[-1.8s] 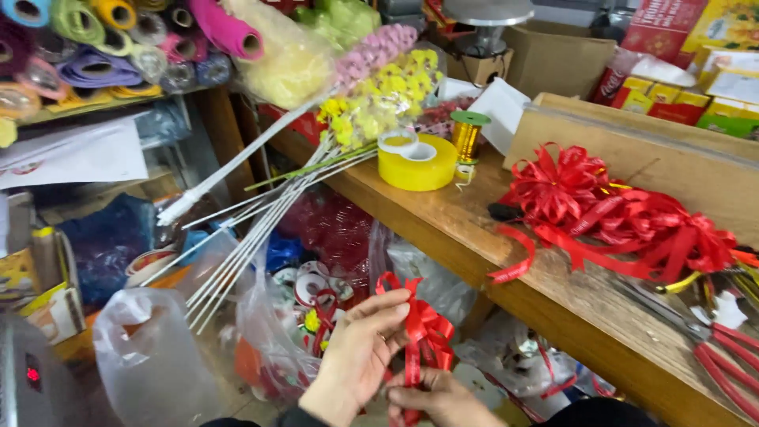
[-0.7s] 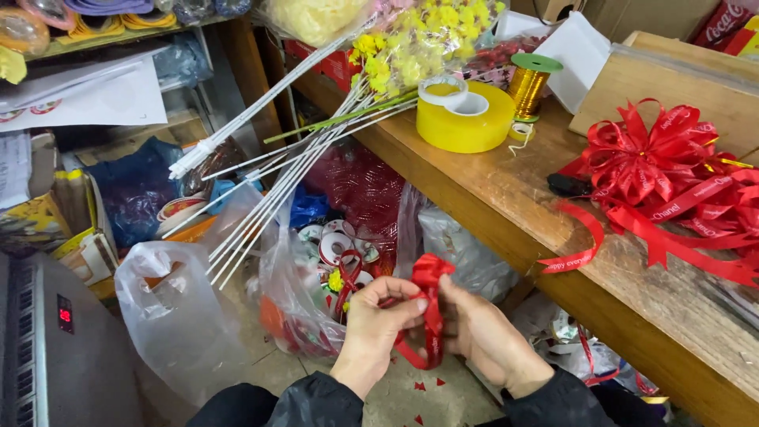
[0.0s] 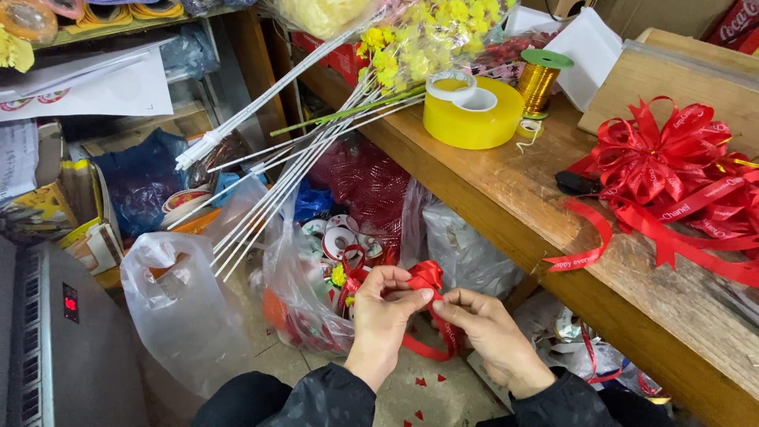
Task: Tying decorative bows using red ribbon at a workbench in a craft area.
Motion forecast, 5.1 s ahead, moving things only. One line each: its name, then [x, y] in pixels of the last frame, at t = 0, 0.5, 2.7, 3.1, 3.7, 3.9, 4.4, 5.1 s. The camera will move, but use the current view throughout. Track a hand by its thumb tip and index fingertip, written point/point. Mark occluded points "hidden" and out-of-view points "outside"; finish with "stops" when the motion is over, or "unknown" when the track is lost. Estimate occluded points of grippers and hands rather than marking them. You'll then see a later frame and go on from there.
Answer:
red ribbon bow: [425, 285] [435, 297] [418, 285] [423, 279] [440, 293] stops
red-handled scissors: [741, 302] [741, 302] hidden [571, 332] [487, 361] [483, 360] [479, 358] [481, 353]
left hand: [431, 293]/[410, 279] [433, 296]/[411, 290] [406, 279]/[406, 254] [414, 289]/[411, 251] [431, 308]/[431, 263] stops

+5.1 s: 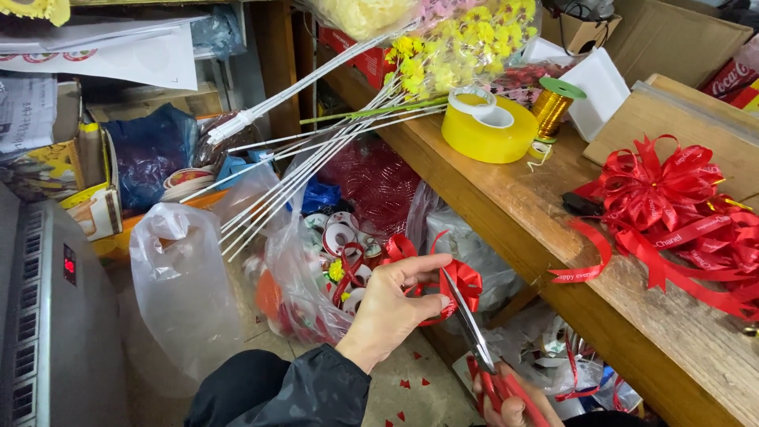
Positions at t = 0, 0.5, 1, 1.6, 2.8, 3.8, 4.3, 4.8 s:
red ribbon bow: [460, 287] [460, 288] [472, 343] [479, 371] [477, 372] [471, 364] [429, 330] [427, 336]
red-handled scissors: [484, 353] [483, 356] [515, 388] [495, 399] [500, 394] [508, 398] hidden hidden
left hand: [446, 301]/[451, 258] [445, 301]/[453, 259] [453, 348]/[479, 314] [445, 382]/[484, 346] [433, 379]/[481, 344] [427, 381]/[479, 333] [424, 304]/[431, 286] [419, 286]/[421, 282]
right hand: [514, 389]/[474, 393] [516, 389]/[480, 400] [577, 420]/[534, 411] [571, 416]/[551, 422] [581, 410]/[584, 410] [585, 413]/[596, 414] unknown

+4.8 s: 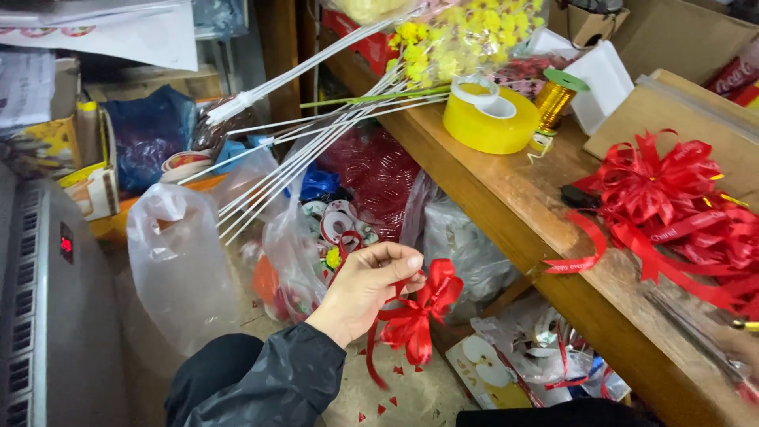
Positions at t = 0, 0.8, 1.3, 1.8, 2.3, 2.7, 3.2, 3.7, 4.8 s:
red ribbon bow: [422, 311] [495, 244] [471, 280] [455, 265] [484, 266] [467, 259] [486, 261] [465, 289] outside
left hand: [415, 263]/[417, 259] [427, 253]/[409, 242] [434, 278]/[431, 273] [420, 263]/[418, 267] [439, 256]/[420, 238] [429, 259]/[419, 269] [383, 227]/[393, 236] [449, 297]/[445, 299] [417, 274]/[411, 264]

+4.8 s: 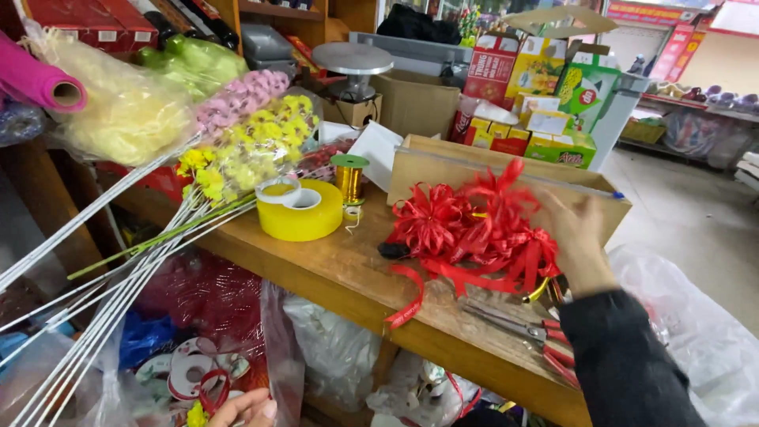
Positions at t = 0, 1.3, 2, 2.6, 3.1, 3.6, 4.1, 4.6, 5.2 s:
long red printed ribbon strip: hidden outside [204, 351] hidden hidden [303, 383] [305, 423] [303, 382] [332, 369]
left hand: [275, 402]/[270, 392] [136, 372]/[146, 368] [175, 366]/[182, 364] unknown
right hand: [540, 191]/[582, 198] outside [328, 258]/[316, 246] unknown

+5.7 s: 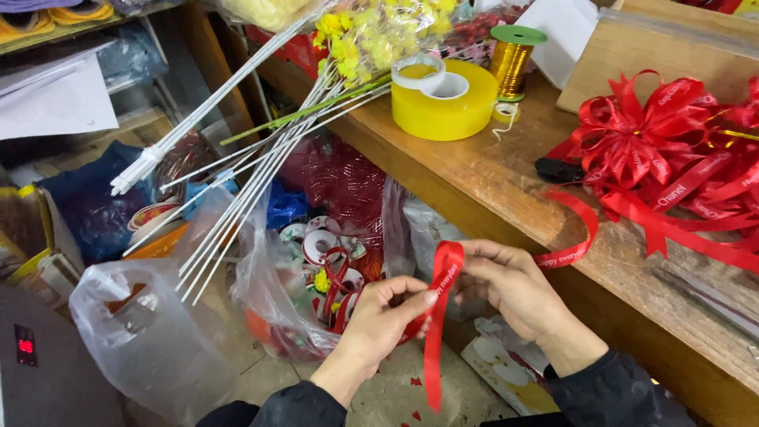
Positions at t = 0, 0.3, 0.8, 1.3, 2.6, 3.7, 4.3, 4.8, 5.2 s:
long red printed ribbon strip: [441, 285] [431, 282] [434, 283] [431, 281] [424, 277] [439, 285] [486, 250] [484, 262] [488, 268]
left hand: [435, 293]/[434, 301] [427, 287]/[429, 292] [429, 289]/[426, 290] [429, 298]/[433, 288] [419, 290]/[429, 266] [427, 305]/[444, 273] [391, 295]/[416, 311] [382, 297]/[400, 301] [371, 258]/[373, 251]
right hand: [457, 260]/[443, 255] [442, 281]/[435, 279] [438, 282]/[440, 285] [437, 284]/[434, 279] [439, 276]/[439, 284] [435, 291]/[429, 292] [491, 244]/[488, 245] [493, 254]/[487, 253] [483, 270]/[479, 272]

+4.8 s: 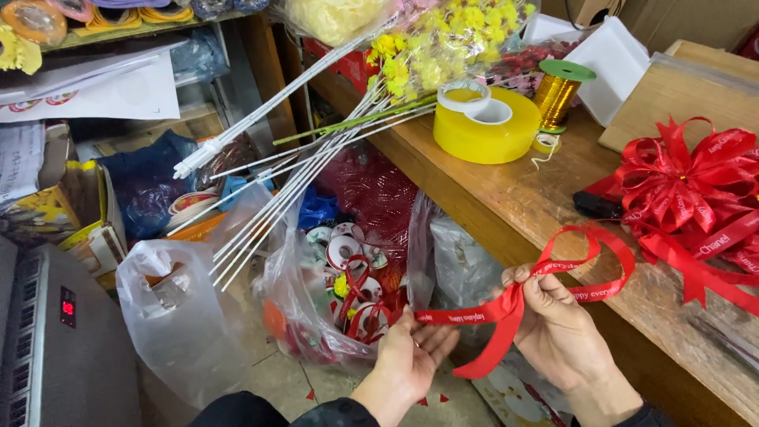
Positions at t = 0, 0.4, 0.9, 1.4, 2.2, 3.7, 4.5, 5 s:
long red printed ribbon strip: [516, 291] [523, 296] [478, 309] [476, 309] [467, 311] [553, 320] [539, 304] [485, 306]
left hand: [407, 311]/[424, 318] [406, 271]/[408, 265] [435, 295]/[439, 287] [444, 308]/[447, 284] [453, 322]/[455, 286] [450, 330]/[453, 337] [456, 303]/[445, 292] [457, 331]/[471, 295]
right hand: [528, 283]/[522, 281] [518, 298]/[513, 299] [475, 311]/[468, 311] [476, 310]/[467, 308] [465, 316]/[454, 310] [551, 328]/[551, 327] [535, 314]/[534, 309] [484, 315]/[475, 305]

